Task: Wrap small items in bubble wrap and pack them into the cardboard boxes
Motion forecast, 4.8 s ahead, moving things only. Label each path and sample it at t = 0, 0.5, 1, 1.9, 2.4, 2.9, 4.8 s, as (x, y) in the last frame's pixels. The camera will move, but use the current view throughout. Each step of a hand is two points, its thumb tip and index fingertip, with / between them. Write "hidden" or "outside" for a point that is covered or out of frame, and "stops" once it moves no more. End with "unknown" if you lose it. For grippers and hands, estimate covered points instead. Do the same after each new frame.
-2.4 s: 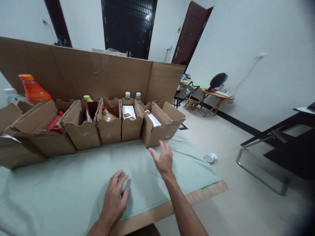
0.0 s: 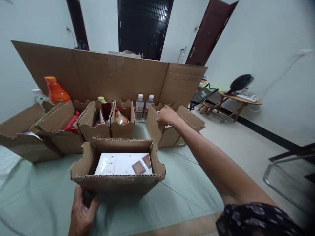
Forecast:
cardboard box holding a white carton: (119, 168) (126, 167) (123, 170) (121, 171) (115, 171) (115, 173) (97, 157)
left hand: (98, 190)/(92, 179) (97, 190)/(89, 176) (96, 193)/(91, 181) (92, 194)/(87, 181) (92, 194)/(87, 181) (90, 195)/(84, 183) (91, 179)/(81, 164)
right hand: (156, 120)/(160, 118) (153, 111)/(155, 112) (146, 136)/(150, 149) (129, 124)/(134, 124) (131, 169)/(119, 166) (146, 193)/(129, 189) (105, 176)/(109, 156)

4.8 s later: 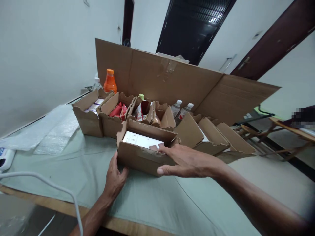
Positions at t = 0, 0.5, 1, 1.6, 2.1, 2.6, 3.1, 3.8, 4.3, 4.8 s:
narrow bubble wrap strip: (59, 133) (59, 133) (59, 133) (55, 124) (57, 136) (57, 131) (73, 230) (209, 222) (190, 200) (194, 205)
left hand: (126, 165)/(118, 150) (128, 165)/(119, 148) (102, 173)/(103, 158) (92, 175)/(97, 165) (83, 174)/(87, 165) (54, 194)/(59, 184) (72, 199)/(76, 187) (184, 203)/(168, 175) (171, 209)/(171, 187) (179, 235)/(186, 218)
right hand: (157, 170)/(153, 152) (175, 178)/(172, 166) (113, 181)/(109, 180) (60, 139)/(58, 142) (73, 142)/(67, 145) (60, 148)/(63, 151) outside outside (204, 221)/(206, 205) (197, 235)/(189, 231)

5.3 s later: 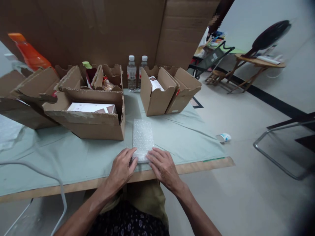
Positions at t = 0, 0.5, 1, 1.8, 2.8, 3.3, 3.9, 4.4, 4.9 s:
cardboard box holding a white carton: (90, 116) (90, 116) (90, 116) (90, 116) (90, 116) (90, 116) (94, 115) (80, 122) (121, 130)
narrow bubble wrap strip: (143, 141) (145, 143) (145, 148) (137, 172) (122, 101) (117, 107) (118, 107) (116, 112) (144, 114)
left hand: (135, 158)/(138, 150) (137, 152)/(140, 146) (137, 151)/(138, 145) (142, 178)/(143, 167) (110, 161)/(115, 156) (110, 160)/(115, 155) (78, 125)/(65, 113) (66, 149)/(48, 136) (107, 164)/(96, 145)
right hand: (152, 163)/(146, 159) (152, 160)/(147, 154) (149, 162)/(146, 153) (144, 167)/(143, 161) (123, 94)/(125, 90) (120, 108)/(116, 109) (118, 128)/(122, 109) (119, 137)/(125, 112) (151, 126)/(149, 118)

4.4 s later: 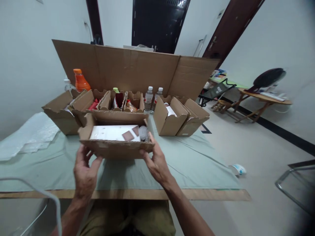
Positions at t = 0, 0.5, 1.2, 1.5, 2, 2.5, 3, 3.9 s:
cardboard box holding a white carton: (117, 136) (144, 147) (149, 138) (152, 131) (156, 119) (155, 117) (153, 117) (152, 104)
cardboard box holding an orange snack packet: (133, 103) (133, 103) (133, 103) (133, 103) (133, 103) (133, 103) (133, 103) (134, 132)
narrow bubble wrap strip: (143, 132) (162, 136) hidden hidden hidden hidden hidden hidden
left hand: (100, 157)/(88, 144) (128, 176)/(120, 157) (150, 190)/(157, 170) (155, 176)/(161, 159) (160, 150)/(163, 140) (145, 157)/(148, 149) (137, 155)/(140, 148) (112, 150)/(112, 144)
right hand: (144, 153)/(149, 133) (167, 147)/(164, 139) (165, 131)/(162, 124) (165, 133)/(161, 127) (171, 133)/(164, 131) (162, 136)/(159, 132) (152, 119)/(153, 117) (141, 141)/(137, 146)

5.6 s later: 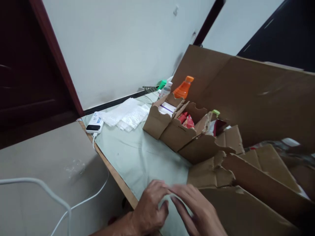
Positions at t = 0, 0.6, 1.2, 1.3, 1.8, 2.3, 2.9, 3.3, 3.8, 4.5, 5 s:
wide bubble wrap sheet: (121, 113) (122, 121) (131, 155) (129, 151) (136, 146) (166, 124) (167, 147) (136, 127) (125, 120) outside outside
long bubble wrap strip: (129, 117) (117, 129) (123, 173) (123, 171) (130, 173) (128, 157) (129, 161) (132, 168) stops
left hand: (167, 202)/(177, 193) (157, 184)/(163, 177) (110, 156)/(125, 152) (116, 159)/(124, 154) (119, 167)/(119, 158) (121, 165)/(113, 150) (124, 165)/(120, 153) (123, 143)/(122, 137) unknown
right hand: (174, 200)/(164, 193) (129, 144)/(119, 135) (151, 200)/(140, 193) (154, 177)/(150, 165) (148, 137)/(148, 138) (177, 133)/(174, 132) (174, 155)/(171, 156) (150, 127)/(151, 128) (147, 124)/(148, 115) outside unknown

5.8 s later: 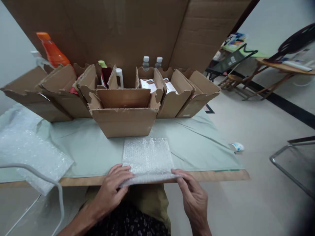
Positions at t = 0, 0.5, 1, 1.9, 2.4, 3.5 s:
wide bubble wrap sheet: (149, 162) (148, 158) (149, 156) (145, 175) (143, 168) (146, 166)
left hand: (123, 182)/(135, 176) (128, 154)/(128, 158) (129, 149)/(126, 142) (131, 172)/(140, 161) (133, 186)/(137, 179) (138, 167)/(138, 161)
right hand: (178, 176)/(174, 174) (169, 162)/(171, 153) (167, 159)/(174, 150) (154, 196)/(154, 181) (160, 202)/(166, 179) (152, 172)/(150, 161)

